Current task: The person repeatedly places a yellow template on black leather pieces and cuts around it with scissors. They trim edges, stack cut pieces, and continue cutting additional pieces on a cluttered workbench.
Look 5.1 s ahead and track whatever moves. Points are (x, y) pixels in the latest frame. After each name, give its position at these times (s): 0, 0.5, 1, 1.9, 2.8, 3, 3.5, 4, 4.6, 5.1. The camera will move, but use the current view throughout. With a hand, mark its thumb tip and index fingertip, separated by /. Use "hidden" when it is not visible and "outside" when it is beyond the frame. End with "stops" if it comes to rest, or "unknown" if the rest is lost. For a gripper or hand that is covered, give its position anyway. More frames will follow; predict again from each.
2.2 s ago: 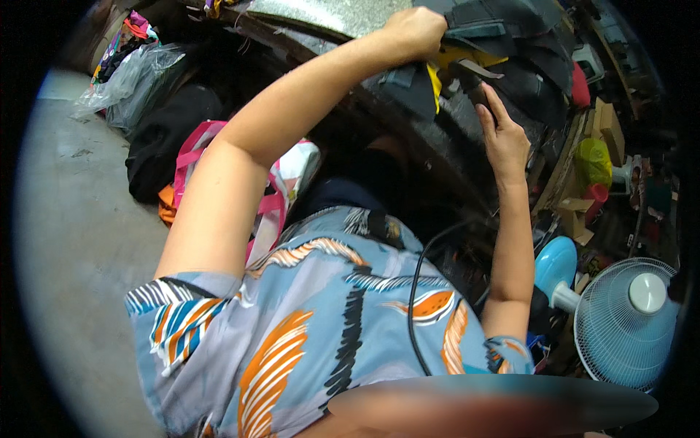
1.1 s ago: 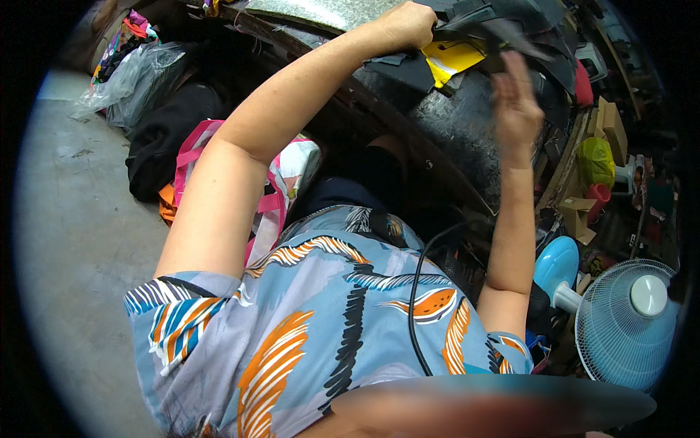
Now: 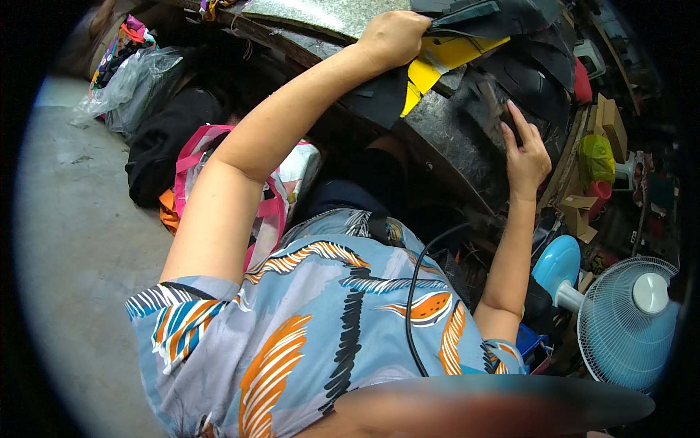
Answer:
cobbler's hammer with wooden handle: (504, 114) (509, 136) (509, 136) (509, 136) (509, 136) (509, 136) (526, 96) (485, 42) (449, 59) (471, 72)
black leather piece with yellow lining: (440, 49) (438, 51) (437, 53) (438, 49) (403, 28) (414, 39) (433, 39) (426, 36) (426, 41) (440, 51)
left hand: (420, 33)/(424, 27) (420, 41)/(431, 25) (420, 41)/(430, 23) (420, 41)/(431, 25) (413, 24)/(444, 38) (431, 35)/(442, 41) (408, 29)/(415, 21) (406, 28)/(412, 21) (407, 34)/(407, 28) (421, 31)/(416, 30)
right hand: (503, 125)/(509, 105) (438, 81)/(441, 74) (443, 76)/(446, 69) (461, 85)/(469, 87) (470, 129)/(479, 136) (479, 127)/(487, 129) (532, 109)/(528, 92) (488, 58)/(489, 36) (458, 64)/(458, 48) (481, 80)/(483, 61)

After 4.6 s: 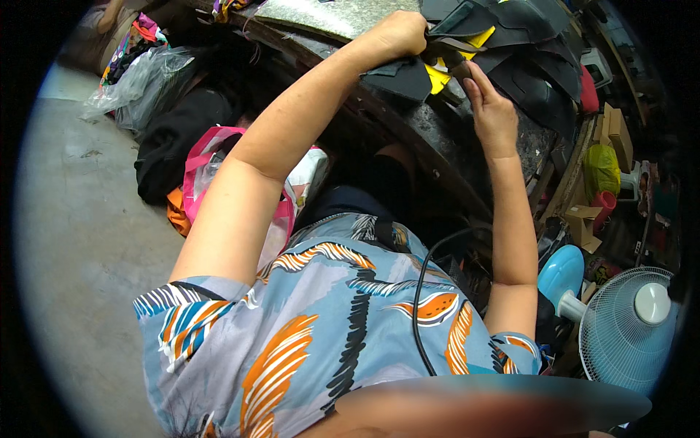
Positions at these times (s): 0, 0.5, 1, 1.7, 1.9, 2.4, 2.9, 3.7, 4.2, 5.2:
cobbler's hammer with wooden handle: (458, 69) (479, 82) (502, 110) (508, 126) stops
black leather piece with yellow lining: (435, 49) (449, 60) (447, 53) (404, 19) outside (522, 15) (511, 8) (511, 8) (511, 8) hidden
black leather piece with yellow lining: outside outside outside outside outside outside outside outside (422, 36) (442, 76)
left hand: (417, 42)/(418, 36) (431, 40)/(427, 38) (429, 45)/(430, 38) (439, 29)/(452, 42) outside (549, 64)/(560, 38) (561, 38)/(570, 12) outside (428, 65)/(431, 41) (441, 79)/(440, 72)
right hand: (467, 73)/(468, 57) (489, 90)/(491, 71) (506, 119)/(511, 103) (504, 137)/(516, 121) stops

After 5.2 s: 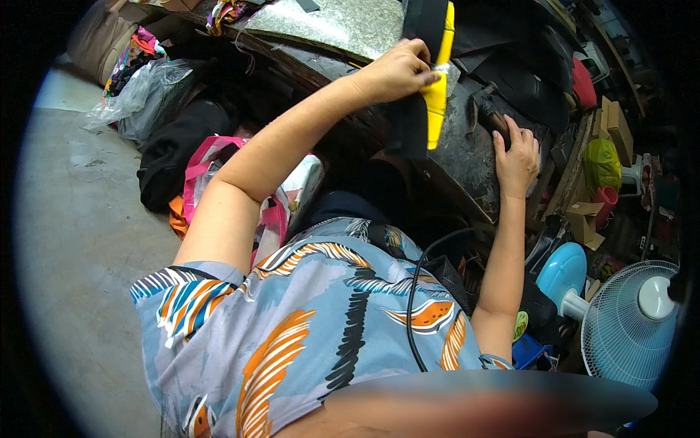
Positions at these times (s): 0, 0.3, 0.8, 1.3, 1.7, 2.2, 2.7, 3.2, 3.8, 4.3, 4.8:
cobbler's hammer with wooden handle: (498, 123) (498, 123) (504, 122) (482, 111) (487, 101) (496, 80) (529, 67) (460, 87) (478, 86) (522, 78) (510, 69)
black leather piece with yellow lining: (424, 77) (393, 61) (444, 73) (440, 67) (439, 69) (435, 64) (436, 69) (437, 74) (435, 76) (438, 67) (434, 68)
left hand: (426, 80)/(426, 73) (400, 69)/(399, 33) (432, 61)/(440, 52) (423, 47)/(426, 43) (414, 60)/(438, 55) (420, 57)/(431, 33) (424, 57)/(438, 37) (425, 60)/(437, 43) (437, 50)/(448, 41) (428, 49)/(443, 36) (425, 51)/(437, 34)
right hand: (497, 133)/(507, 117) (497, 133)/(507, 117) (507, 131)/(517, 118) (482, 119)/(490, 99) (488, 107)/(492, 92) (501, 97)/(508, 75) (505, 86)/(516, 61) (474, 92)/(482, 72) (488, 102)/(496, 81) (507, 99)/(518, 76) (501, 88)/(513, 66)

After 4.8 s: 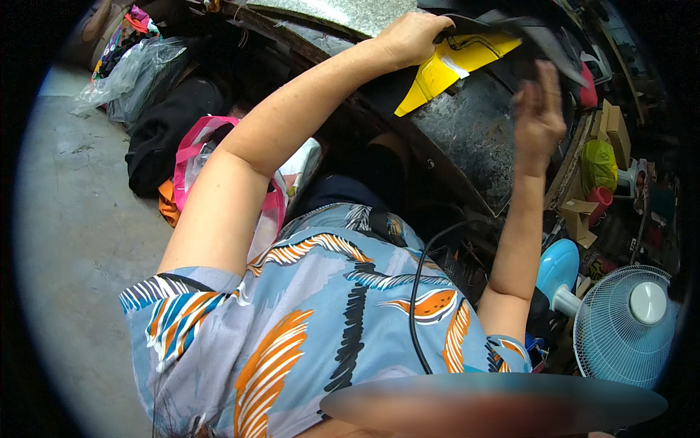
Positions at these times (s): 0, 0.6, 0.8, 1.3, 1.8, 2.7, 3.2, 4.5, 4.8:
cobbler's hammer with wooden handle: (528, 68) (476, 70) (533, 67) (478, 92) (503, 118) (512, 127) stops
black leather piece with yellow lining: (448, 57) (451, 64) (447, 58) (451, 54) (411, 23) (445, 55) (374, 15) (398, 19) (427, 74)
scissors with black and blue handles: hidden hidden hidden hidden outside outside outside (501, 12) (515, 52)
left hand: (437, 38)/(451, 22) (437, 45)/(452, 29) (436, 38)/(454, 24) (438, 39)/(452, 29) (422, 6)/(454, 30) (460, 53)/(474, 61) outside (408, 6)/outside (449, 75)/(452, 57)
right hand: (517, 85)/(530, 64) (484, 83)/(491, 63) (516, 85)/(526, 64) (491, 100)/(501, 81) (502, 131)/(510, 109) (499, 87)/(490, 80) outside (473, 12)/(478, 17) (472, 57)/(489, 51)

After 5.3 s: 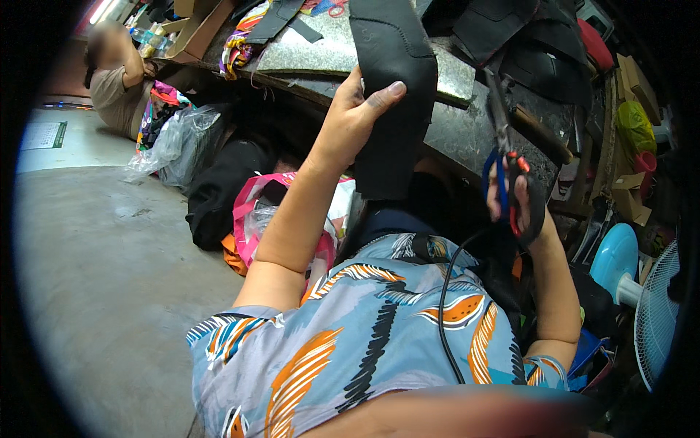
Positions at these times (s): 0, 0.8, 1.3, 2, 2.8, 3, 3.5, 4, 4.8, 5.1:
black leather piece with yellow lining: (398, 88) (400, 107) (405, 117) (394, 121) (371, 91) (372, 91) (360, 95) (336, 99) outside outside
scissors with black and blue handles: (506, 162) (469, 162) (472, 162) (479, 132) (450, 149) (448, 152) (449, 116) (379, 17) stops
left hand: (402, 88)/(397, 63) (397, 106)/(390, 80) (389, 101)/(392, 82) (366, 94)/(375, 78) (384, 102)/(369, 75) (383, 103)/(371, 77) (356, 104)/(351, 77) (324, 101)/(308, 78) (536, 22)/outside outside
right hand: (515, 176)/(489, 172) (462, 175)/(462, 170) (456, 186)/(487, 157) (465, 150)/(485, 134) (441, 171)/(460, 143) (434, 173)/(449, 156) (446, 139)/(452, 138) (383, 30)/(402, 18) (532, 141)/(541, 117) (536, 141)/(543, 118)

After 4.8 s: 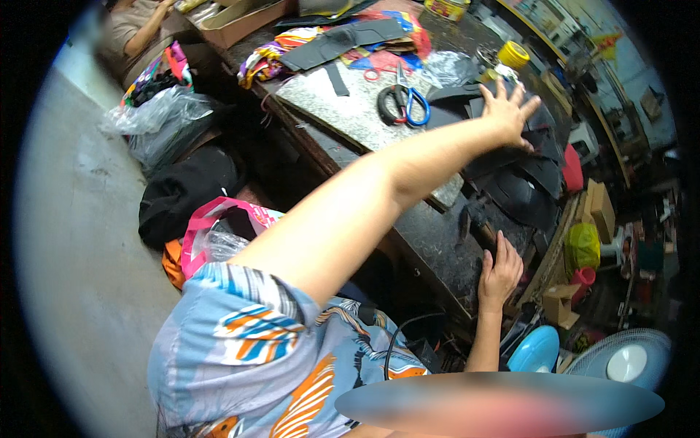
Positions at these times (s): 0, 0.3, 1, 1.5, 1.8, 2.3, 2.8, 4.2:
black leather piece with yellow lining: (341, 43) (341, 43) (349, 28) (441, 161) (446, 170) (443, 181) (437, 177) (364, 91)
left hand: (531, 152)/(536, 101) (537, 96)/(525, 54) (369, 21)/(361, 14) (432, 176)/(441, 164) (435, 183)/(455, 164) (424, 184)/(439, 173) (421, 165)/(433, 147) (362, 100)/(359, 85)
right hand: (487, 250)/(501, 232) (489, 250)/(503, 233) (489, 252)/(502, 233) (488, 249)/(501, 231) (498, 238)/(506, 224) (446, 169)/(447, 164) (443, 173)/(454, 167) (395, 106)/(404, 86)

